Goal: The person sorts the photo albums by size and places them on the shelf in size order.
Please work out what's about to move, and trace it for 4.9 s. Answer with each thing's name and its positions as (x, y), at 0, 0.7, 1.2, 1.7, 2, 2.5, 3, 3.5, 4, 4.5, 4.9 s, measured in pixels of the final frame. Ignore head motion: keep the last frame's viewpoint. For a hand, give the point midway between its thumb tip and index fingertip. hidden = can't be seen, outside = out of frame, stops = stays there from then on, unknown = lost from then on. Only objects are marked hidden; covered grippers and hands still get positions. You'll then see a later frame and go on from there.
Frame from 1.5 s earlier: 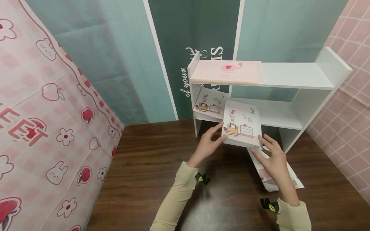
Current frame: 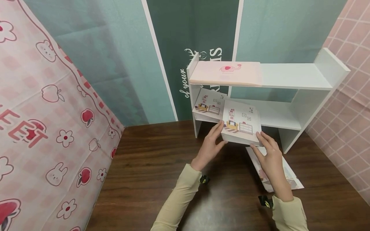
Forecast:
white photo album with yellow sofa cover: (241, 121) (241, 120) (241, 119) (241, 118) (241, 118) (241, 116) (241, 115) (241, 114) stops
right hand: (260, 141) (260, 138) (259, 138) (259, 136) (260, 135) (258, 136) (255, 137) (254, 136) stops

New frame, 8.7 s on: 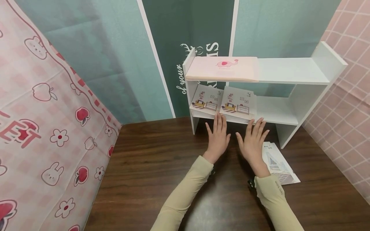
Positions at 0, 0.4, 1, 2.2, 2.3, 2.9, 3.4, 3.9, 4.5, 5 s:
left hand: (232, 125) (232, 127) (234, 130) (241, 140) (241, 140) (244, 144) (245, 146) (247, 150) (251, 156) (256, 163)
right hand: (250, 127) (250, 127) (251, 129) (264, 132) (265, 132) (266, 136) (270, 140) (273, 144) (280, 148) (282, 152)

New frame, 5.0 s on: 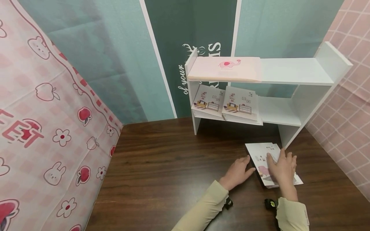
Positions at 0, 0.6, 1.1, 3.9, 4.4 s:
white photo album with pink armchair cover: (274, 166) (274, 166) (273, 165) (270, 162) (271, 158)

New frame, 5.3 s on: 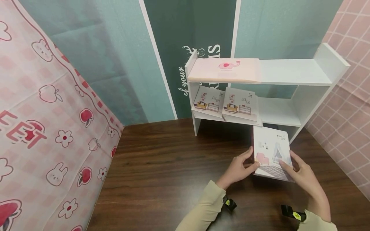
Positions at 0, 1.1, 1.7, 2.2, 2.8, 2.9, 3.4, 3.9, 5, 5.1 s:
white photo album with pink armchair cover: (273, 153) (277, 154) (281, 152) (283, 151) (286, 150) (286, 150) (288, 147) (284, 142) (283, 138) (283, 138)
left hand: (262, 157) (267, 164) (269, 162) (270, 162) (272, 161) (272, 161) (273, 159) (270, 153) (273, 147) (273, 147)
right hand: (292, 158) (297, 162) (303, 161) (305, 162) (308, 162) (309, 162) (311, 159) (307, 154) (304, 153) (304, 153)

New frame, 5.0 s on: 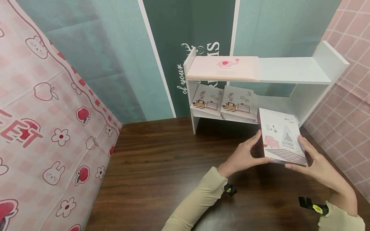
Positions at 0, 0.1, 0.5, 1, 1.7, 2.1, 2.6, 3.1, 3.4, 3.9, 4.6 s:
white photo album with pink armchair cover: (282, 137) (281, 137) (281, 134) (280, 132) (279, 129) (279, 127) (279, 125) (279, 123) (279, 122) (279, 120) (278, 118)
left hand: (272, 146) (272, 146) (272, 145) (272, 143) (271, 139) (271, 137) (270, 134) stops
right hand: (302, 152) (302, 152) (302, 150) (300, 147) (299, 145) (299, 143) (300, 141) (300, 138) (301, 136) (299, 135) (298, 134)

